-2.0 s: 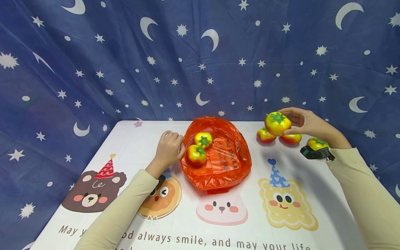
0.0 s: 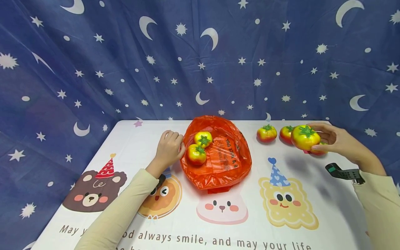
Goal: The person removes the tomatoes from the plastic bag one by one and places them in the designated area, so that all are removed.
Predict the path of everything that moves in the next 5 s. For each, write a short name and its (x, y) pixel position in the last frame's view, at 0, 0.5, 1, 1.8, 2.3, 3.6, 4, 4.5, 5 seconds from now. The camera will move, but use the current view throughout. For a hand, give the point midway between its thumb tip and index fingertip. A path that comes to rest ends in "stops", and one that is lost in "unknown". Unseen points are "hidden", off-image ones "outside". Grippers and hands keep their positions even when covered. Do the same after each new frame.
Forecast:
yellow-red tomato: (306, 138) (311, 142) (315, 148) (320, 156) (324, 161) (325, 165) stops
right hand: (310, 137) (314, 142) (317, 147) (323, 155) (326, 160) (326, 163) (327, 164) (329, 162) (337, 159)

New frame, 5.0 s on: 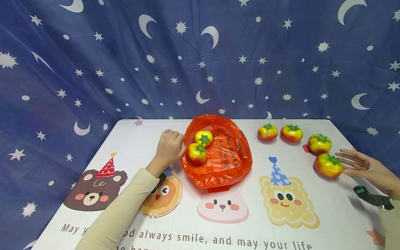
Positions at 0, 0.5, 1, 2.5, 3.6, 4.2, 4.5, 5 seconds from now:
right hand: (338, 158) (341, 148) (331, 139) (271, 114) (228, 117) (213, 125) (207, 128) (203, 132)

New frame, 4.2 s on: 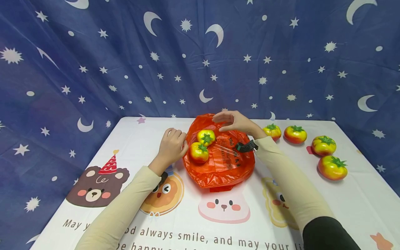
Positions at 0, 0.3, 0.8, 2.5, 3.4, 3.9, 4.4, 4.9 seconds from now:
ribbed yellow tomato: (206, 138) (206, 138) (206, 138) (206, 139) (210, 141) (213, 143) stops
right hand: (216, 124) (210, 127) (206, 131) (207, 135) unknown

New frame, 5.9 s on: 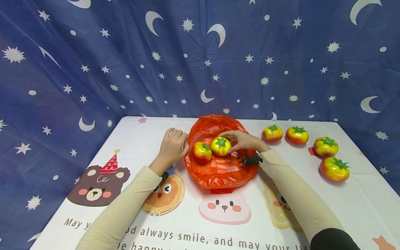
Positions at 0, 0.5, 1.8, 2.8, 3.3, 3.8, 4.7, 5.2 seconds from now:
ribbed yellow tomato: (221, 146) (221, 146) (228, 136) (247, 131) (259, 133) (269, 139) (269, 146) (268, 148)
right hand: (222, 144) (222, 144) (232, 134) (249, 129) (261, 132) (270, 138) (272, 144) (270, 146)

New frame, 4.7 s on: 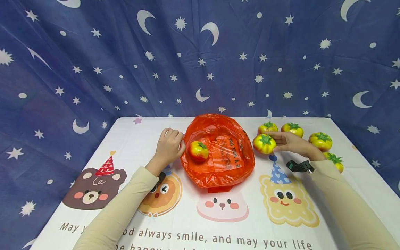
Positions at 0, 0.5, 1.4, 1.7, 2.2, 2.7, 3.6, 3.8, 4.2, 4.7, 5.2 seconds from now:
right hand: (267, 141) (266, 144) (265, 145) (267, 145) (270, 145) (275, 143) (274, 127) (270, 124) (258, 122) (242, 122) (229, 124)

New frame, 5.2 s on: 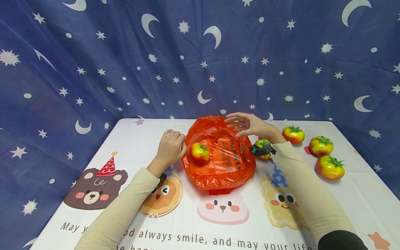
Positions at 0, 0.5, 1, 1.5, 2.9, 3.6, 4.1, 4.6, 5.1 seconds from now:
right hand: (230, 126) (217, 131) (208, 135) (202, 140) (199, 149) (205, 148) (203, 149) (200, 150) (201, 151)

